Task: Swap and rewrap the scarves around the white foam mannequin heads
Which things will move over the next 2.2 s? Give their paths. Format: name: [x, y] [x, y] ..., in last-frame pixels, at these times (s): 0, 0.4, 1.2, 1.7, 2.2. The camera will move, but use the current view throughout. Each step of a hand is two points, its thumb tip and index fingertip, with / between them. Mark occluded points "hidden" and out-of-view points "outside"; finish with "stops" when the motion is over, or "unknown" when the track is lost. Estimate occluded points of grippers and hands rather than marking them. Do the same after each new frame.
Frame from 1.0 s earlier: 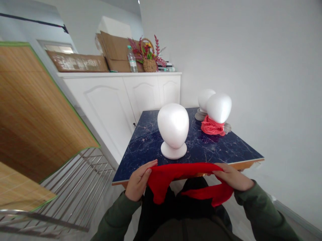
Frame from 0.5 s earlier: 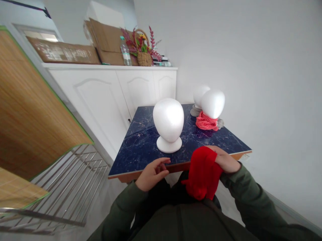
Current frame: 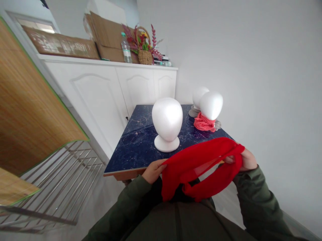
red scarf: [200, 159] [194, 159] [159, 89] [179, 144] [180, 148]
left hand: [168, 164]/[174, 161] [155, 158]/[160, 160] [103, 79]/[106, 78] [159, 158]/[165, 158] [171, 158]/[174, 155]

